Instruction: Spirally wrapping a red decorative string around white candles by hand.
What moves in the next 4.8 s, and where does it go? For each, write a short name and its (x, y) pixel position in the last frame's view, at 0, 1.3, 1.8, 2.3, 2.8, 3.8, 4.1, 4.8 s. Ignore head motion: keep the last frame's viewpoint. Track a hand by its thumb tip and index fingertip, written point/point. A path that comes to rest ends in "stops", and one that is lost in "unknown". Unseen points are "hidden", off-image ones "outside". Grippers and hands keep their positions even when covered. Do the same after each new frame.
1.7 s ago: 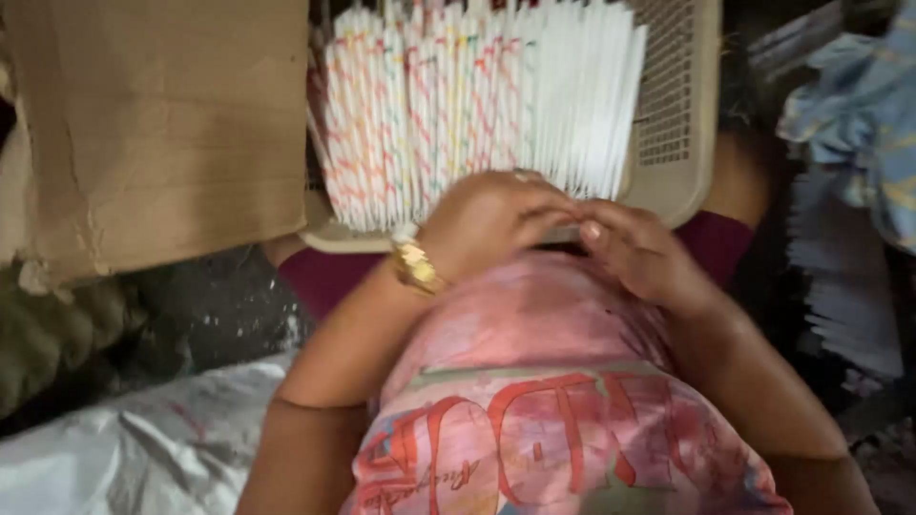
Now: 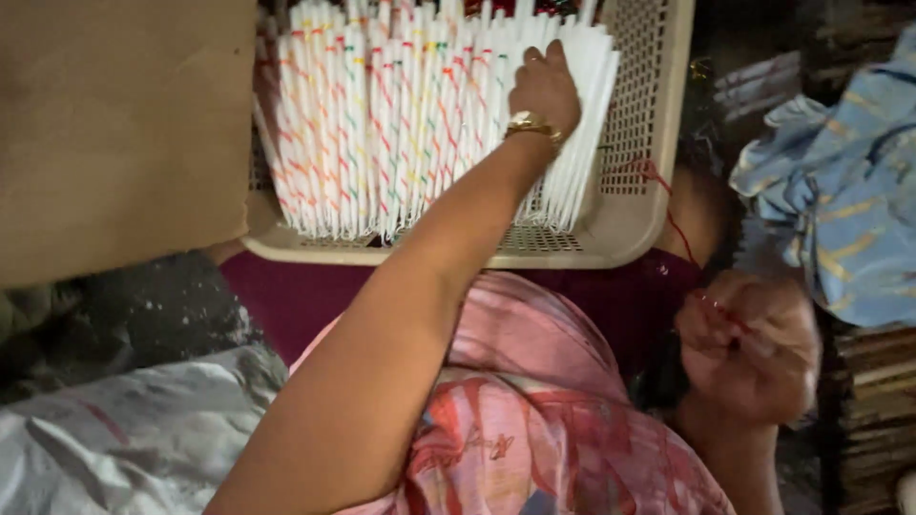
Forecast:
white taper candle: hidden (438, 278) (442, 232) (472, 213) (471, 223) (484, 245) (477, 274) (478, 266)
red decorative string: (690, 257) (635, 221) (633, 205) (635, 206) (629, 217) (654, 219) (649, 221) (669, 220)
left hand: (552, 96)/(555, 51) (509, 294)/(511, 277) (476, 243)/(477, 237) (482, 212)/(504, 185) (491, 221)/(506, 186) (511, 246)/(515, 209) (505, 251)/(515, 235) (512, 247)/(536, 202)
right hand: (745, 333)/(747, 324) (540, 235)/(522, 198) (509, 261)/(507, 242) (582, 233)/(538, 190) (535, 243)/(530, 168) (522, 223)/(534, 212) (524, 241)/(536, 241) (555, 219)/(554, 220)

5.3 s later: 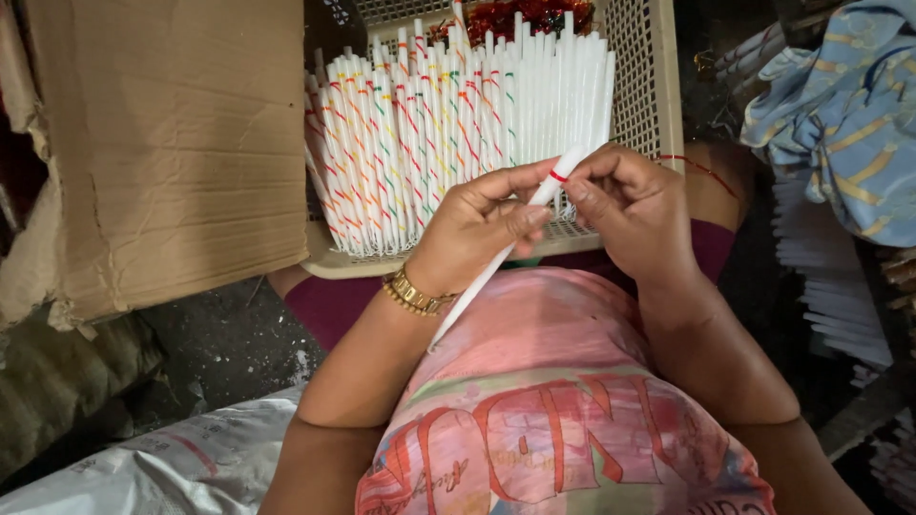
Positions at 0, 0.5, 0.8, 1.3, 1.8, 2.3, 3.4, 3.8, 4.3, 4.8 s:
white taper candle: (512, 240) (499, 179) (476, 186) (491, 154) (481, 139) (451, 133) (375, 169) (375, 210) (379, 188) (381, 193)
red decorative string: (677, 159) (649, 164) (630, 188) (637, 185) (633, 200) (628, 213) (533, 219) (544, 229) (528, 221) (537, 222)
left hand: (544, 213)/(553, 163) (485, 124)/(526, 99) (437, 98)/(451, 51) (496, 168)/(493, 121) (503, 189)/(499, 150) (475, 176)/(474, 125) (513, 220)/(478, 147) (525, 236)/(489, 162) (507, 224)/(439, 147) (514, 232)/(457, 151)
right hand: (571, 182)/(569, 183) (548, 183)/(547, 190) (505, 211)/(504, 218) (515, 199)/(522, 203) (511, 216)/(519, 217) (533, 214)/(531, 212) (532, 216)/(535, 211) (547, 222)/(551, 219) (529, 228)/(533, 224) (528, 243)/(526, 235)

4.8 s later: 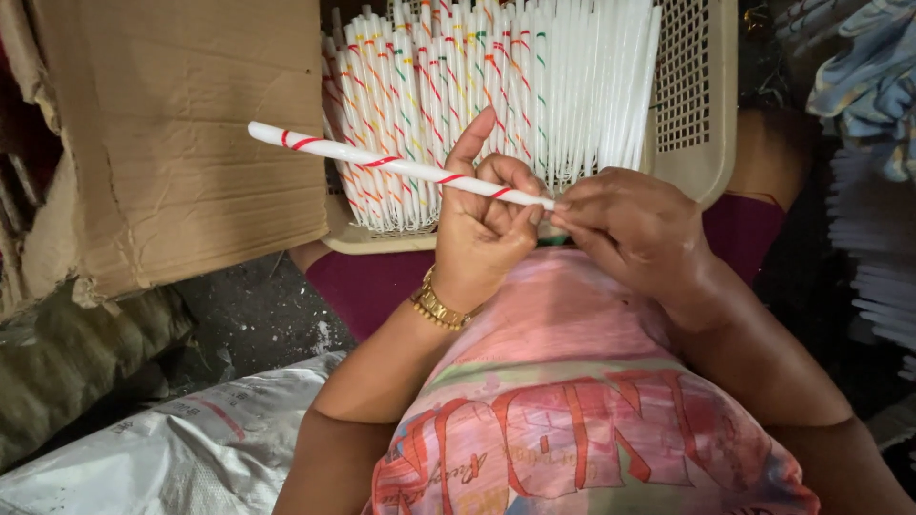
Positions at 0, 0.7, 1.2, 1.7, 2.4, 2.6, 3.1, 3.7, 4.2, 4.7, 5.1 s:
white taper candle: (402, 166) (385, 183) (342, 111) (351, 132) hidden hidden hidden hidden hidden hidden hidden
white taper candle: hidden hidden hidden hidden (525, 103) (567, 137) (579, 164) (591, 188) (574, 172) (558, 191) (575, 196)
red decorative string: (571, 199) (584, 200) (693, 170) (813, 136) (638, 137) (606, 150) (619, 143) (612, 154) (615, 150) (620, 131) (643, 155)
left hand: (545, 210)/(485, 119) (543, 196)/(547, 163) (380, 185)/(352, 159) (625, 117)/(619, 59) (534, 143)/(532, 80) (551, 150)/(557, 106) (592, 161)/(593, 113) (589, 160)/(597, 132) (609, 169)/(618, 105) (591, 149)/(599, 95) (609, 159)/(610, 114)
right hand: (560, 223)/(558, 214) (563, 185)/(570, 198) (822, 100)/(829, 122) (853, 130)/(818, 141) (655, 142)/(645, 126) (615, 148)/(612, 139) (619, 127)/(620, 134) (607, 146)/(614, 144) (616, 142)/(633, 143) (622, 127)/(631, 129) (618, 136)/(624, 141)

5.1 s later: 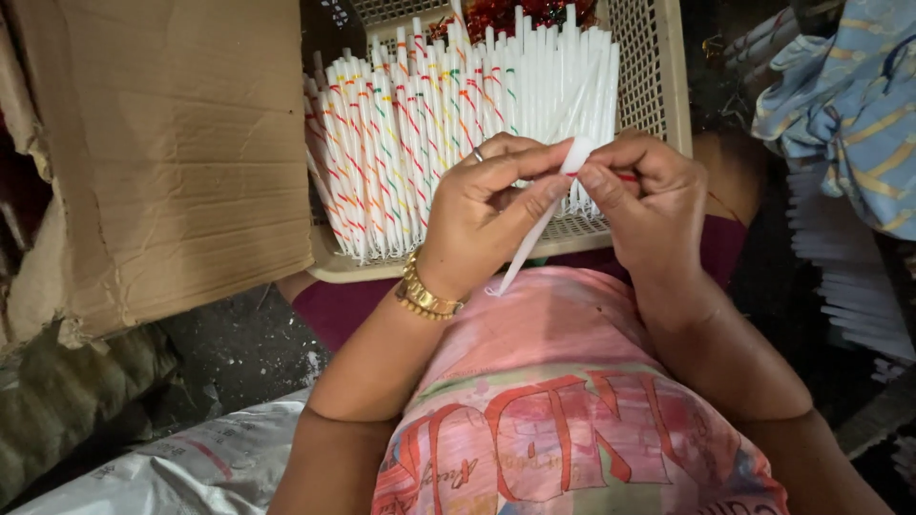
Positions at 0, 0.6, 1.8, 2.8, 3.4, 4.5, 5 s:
white taper candle: (541, 217) (551, 202) (508, 211) (489, 132) (483, 126) (358, 167) (380, 197)
red decorative string: (601, 177) (584, 180) (557, 173) (523, 171) (526, 203) (537, 210) (536, 219)
left hand: (567, 183)/(565, 142) (586, 210)/(584, 145) (525, 149)/(544, 128) (519, 159)/(509, 99) (507, 178)/(499, 107) (514, 215)/(463, 139) (520, 223)/(455, 141)
right hand: (578, 161)/(583, 165) (582, 171)/(597, 169) (566, 180)/(566, 182) (519, 186)/(527, 191) (525, 210)/(529, 206) (540, 208)/(560, 208) (536, 224)/(545, 243)

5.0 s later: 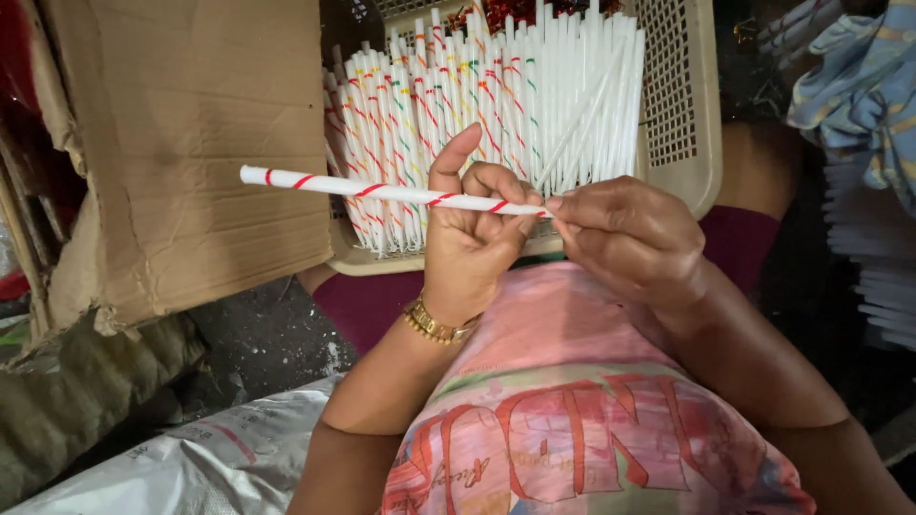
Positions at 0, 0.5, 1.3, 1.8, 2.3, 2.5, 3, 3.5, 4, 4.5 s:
white taper candle: (394, 193) (402, 181) (382, 231) (399, 106) (348, 146) hidden hidden hidden hidden hidden
white taper candle: (580, 120) (580, 120) (580, 120) (580, 120) (580, 120) (583, 127) (615, 126) (573, 177) (626, 209) (624, 205)
red decorative string: (551, 215) hidden hidden hidden hidden (723, 132) (619, 131) (638, 158) (644, 172) (649, 174)
left hand: (535, 219)/(469, 135) (541, 221)/(476, 137) (536, 212)/(537, 158) (484, 194)/(486, 165) (498, 161)/(475, 136) (558, 144)/(567, 116) (565, 148)/(578, 116) (583, 166)/(584, 124) (580, 163)/(589, 137) (583, 173)/(601, 138)
right hand: (550, 219)/(560, 239) (547, 231)/(554, 248) (560, 191)/(570, 215) (683, 158)/(707, 160) (807, 119)/(824, 135) (757, 135)/(734, 138) (638, 146)/(631, 128) (607, 138)/(610, 138) (608, 155)/(610, 153) (607, 157)/(617, 155)

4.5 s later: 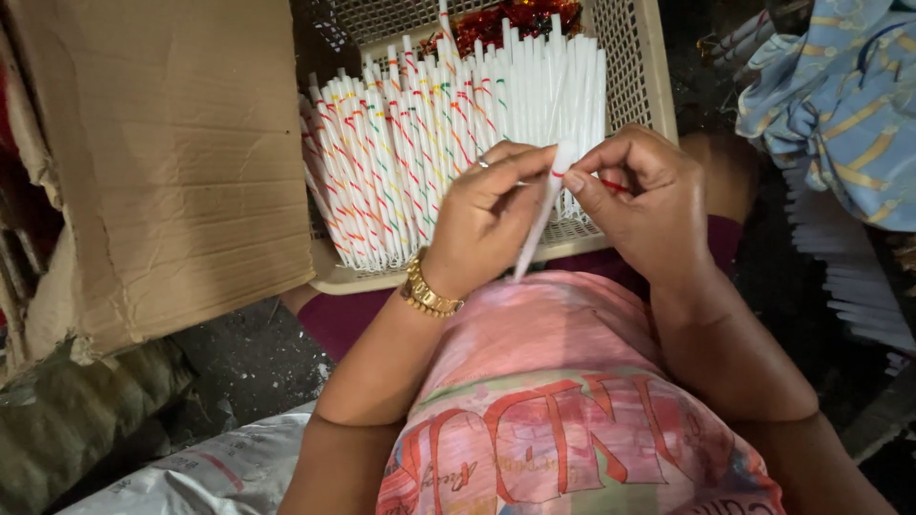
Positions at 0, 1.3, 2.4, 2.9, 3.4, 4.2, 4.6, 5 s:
white taper candle: (541, 212) (521, 180) (433, 144) (424, 135) (383, 123) (366, 169) stops
red decorative string: (607, 183) (569, 173) (499, 194) (505, 199) (522, 192) (544, 204) (540, 204) (548, 190)
left hand: (544, 185)/(558, 151) (540, 164)/(547, 138) (481, 166)/(459, 115) (481, 178)/(475, 124) (509, 204)/(486, 134) (526, 219)/(507, 161) (514, 223)/(473, 157) (510, 214)/(502, 180)
right hand: (567, 169)/(576, 167) (560, 165)/(561, 170) (500, 197)/(503, 203) (507, 202)/(511, 206) (526, 197)/(530, 194) (547, 199)/(563, 203) (536, 212)/(554, 216) (540, 194)/(560, 205)

